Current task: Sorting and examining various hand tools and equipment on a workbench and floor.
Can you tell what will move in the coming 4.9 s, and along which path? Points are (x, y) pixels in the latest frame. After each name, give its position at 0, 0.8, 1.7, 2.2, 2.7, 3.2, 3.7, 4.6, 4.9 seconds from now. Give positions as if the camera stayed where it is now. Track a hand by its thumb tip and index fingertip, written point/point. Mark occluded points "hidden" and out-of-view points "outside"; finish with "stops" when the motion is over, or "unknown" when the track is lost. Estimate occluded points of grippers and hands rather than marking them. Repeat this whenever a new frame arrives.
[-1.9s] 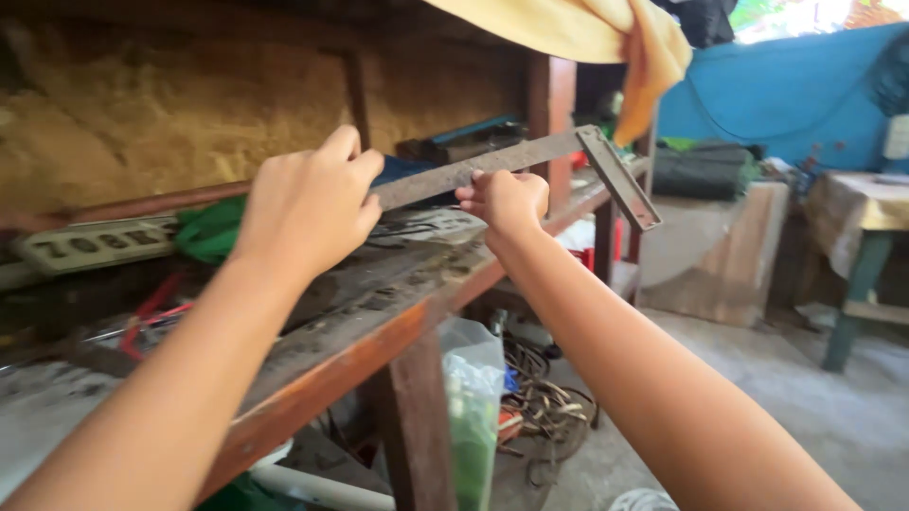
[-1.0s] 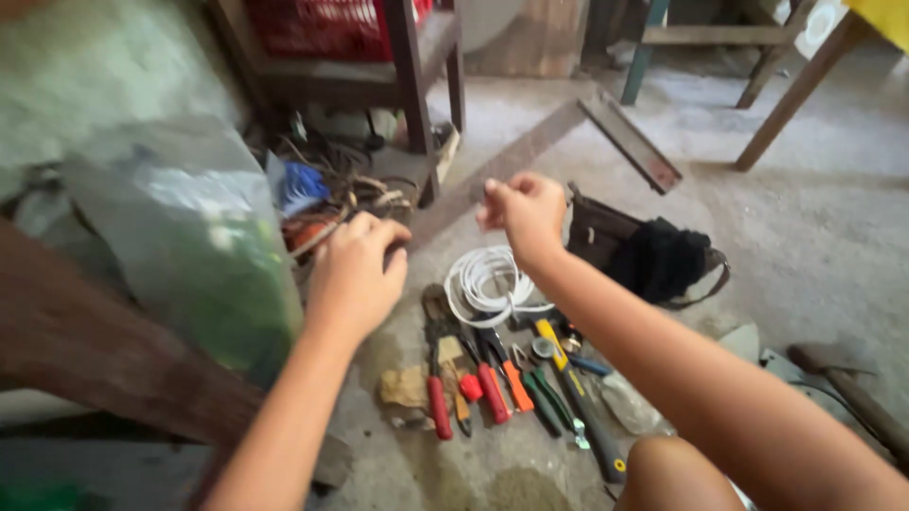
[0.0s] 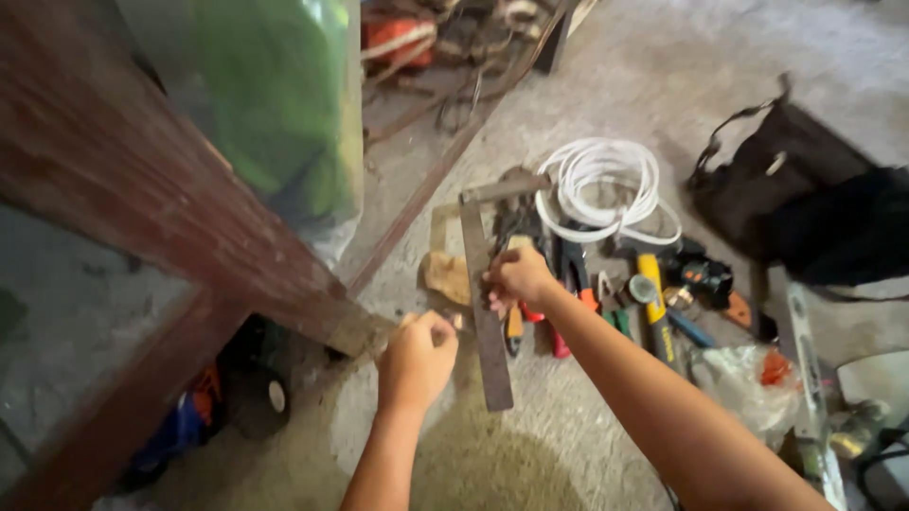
rusty metal try square: (480, 284) (469, 305) (469, 327) (469, 327) hidden hidden hidden hidden hidden
left hand: (450, 333)/(446, 333) (444, 329)/(439, 331) (421, 249)/(420, 248) unknown
right hand: (487, 274)/(490, 279) (469, 293)/(475, 295) (535, 135)/(517, 165) unknown

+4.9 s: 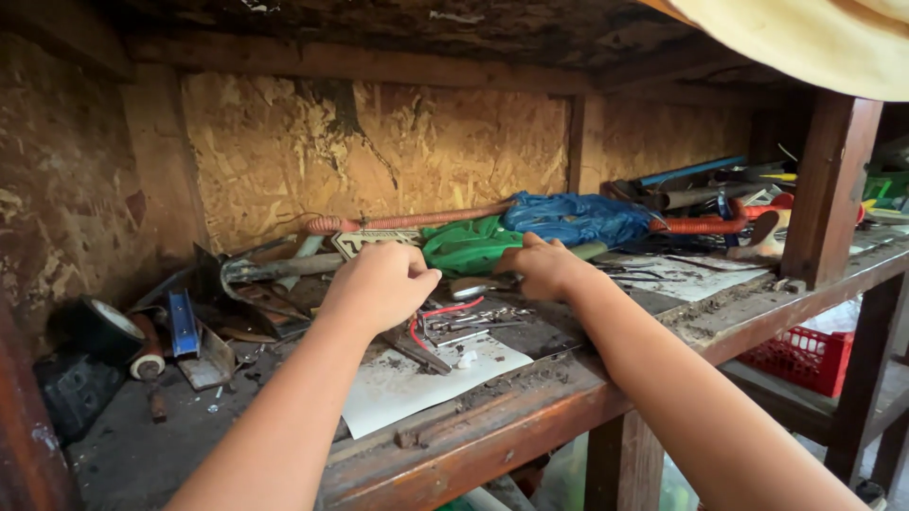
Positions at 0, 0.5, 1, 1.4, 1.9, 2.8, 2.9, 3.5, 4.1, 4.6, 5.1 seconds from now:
adjustable wrench with green handle: (547, 265) (560, 269) (563, 271) (564, 271) (561, 274) (730, 260) (798, 286) outside hidden hidden hidden
left hand: (434, 278)/(419, 284) (437, 266)/(417, 284) (434, 266)/(412, 282) (430, 271)/(415, 282) (433, 272)/(416, 280) (510, 278)/(495, 273) (547, 284)/(528, 279) outside/(902, 502) outside outside outside
right hand: (530, 287)/(493, 272) (493, 280)/(482, 266) (486, 272)/(491, 262) (485, 266)/(497, 256) (508, 290)/(496, 272) (666, 272)/(660, 251) (727, 292)/(715, 260) outside outside unknown

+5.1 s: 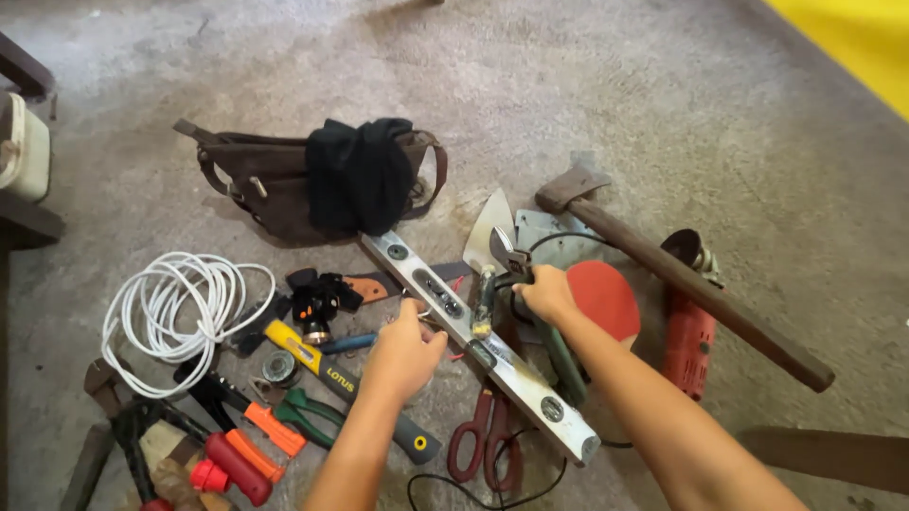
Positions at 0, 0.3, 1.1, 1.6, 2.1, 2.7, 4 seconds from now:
adjustable wrench with green handle: (545, 321) (538, 321) (523, 331) (523, 331) hidden hidden hidden
left hand: (443, 336)/(424, 309) (428, 335)/(410, 317) (381, 312)/(369, 296) outside unknown
right hand: (514, 287)/(524, 280) (516, 285)/(526, 273) (513, 259)/(511, 255) (237, 215)/(236, 201) unknown

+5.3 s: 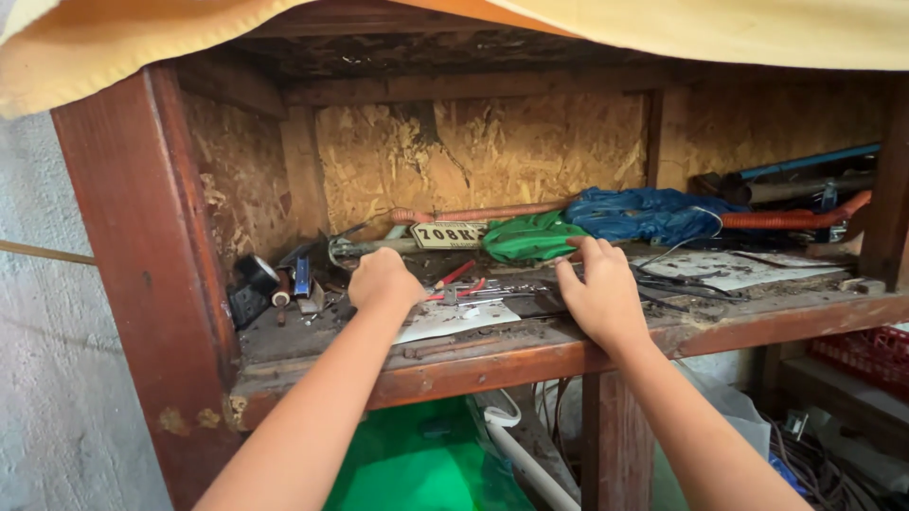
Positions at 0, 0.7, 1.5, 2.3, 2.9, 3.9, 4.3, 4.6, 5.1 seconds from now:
metal scissors: (391, 281) (399, 239) (512, 260) (547, 268) (548, 268) (889, 296) outside outside outside
small blue and white tube: hidden hidden hidden hidden (453, 276) (684, 316) outside outside outside
left hand: (422, 298)/(396, 277) (425, 260)/(409, 254) (480, 268)/(484, 262) (437, 275)/(462, 265) (448, 275)/(458, 271) (671, 305)/(675, 298) outside outside outside
right hand: (561, 261)/(573, 244) (566, 254)/(577, 241) (552, 273)/(576, 210) (580, 281)/(592, 275) (578, 282)/(586, 275) outside outside outside outside

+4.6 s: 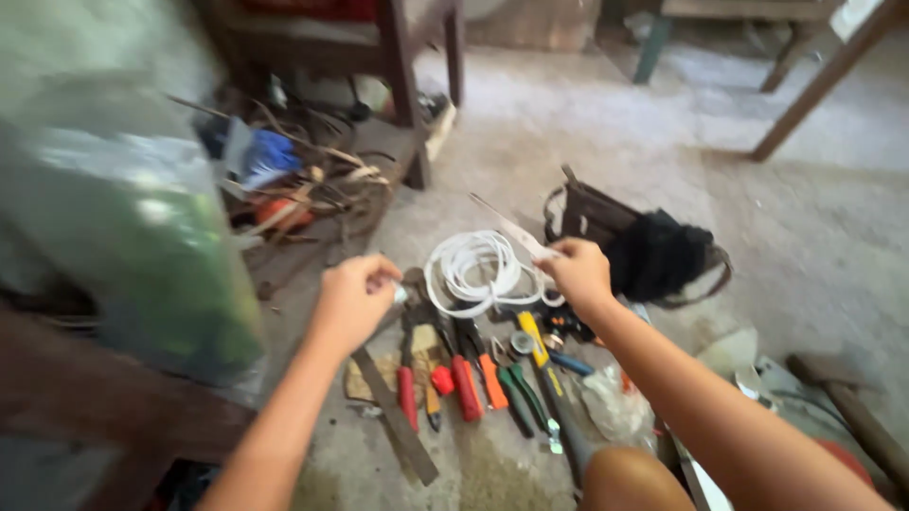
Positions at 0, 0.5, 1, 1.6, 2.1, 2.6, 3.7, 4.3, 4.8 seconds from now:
metal scissors: (531, 244) (545, 349) (503, 364) (519, 376) stops
small blue and white tube: (393, 291) (455, 378) (472, 385) (487, 384) stops
left hand: (392, 287)/(394, 276) (456, 379)/(456, 372) (471, 392)/(472, 382) (473, 390)/(470, 379) (414, 318)/(416, 312) (182, 215)/(190, 202) unknown
right hand: (537, 262)/(545, 255) (557, 371)/(555, 363) (506, 380)/(503, 375) (527, 362)/(533, 355) (498, 279)/(486, 275) (308, 137)/(281, 133) unknown

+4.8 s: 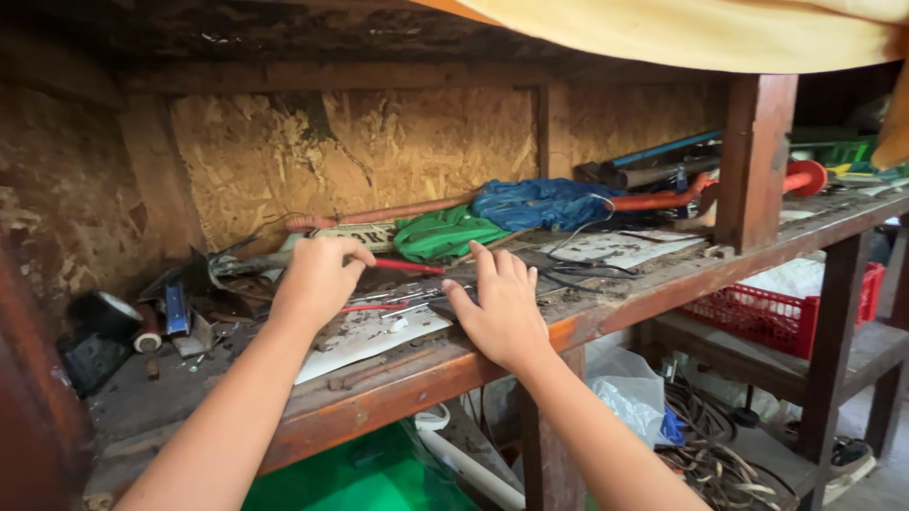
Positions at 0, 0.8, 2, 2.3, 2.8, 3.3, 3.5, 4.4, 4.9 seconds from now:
red pencil: (398, 264) (716, 336) outside outside outside outside outside hidden hidden
left hand: (361, 264)/(370, 257) (648, 328)/(659, 324) outside outside outside outside outside (399, 218)/(398, 209) (359, 281)/(369, 273)
right hand: (448, 286)/(477, 241) (719, 352)/(728, 329) outside outside outside outside outside (552, 221)/(538, 205) (434, 279)/(428, 261)

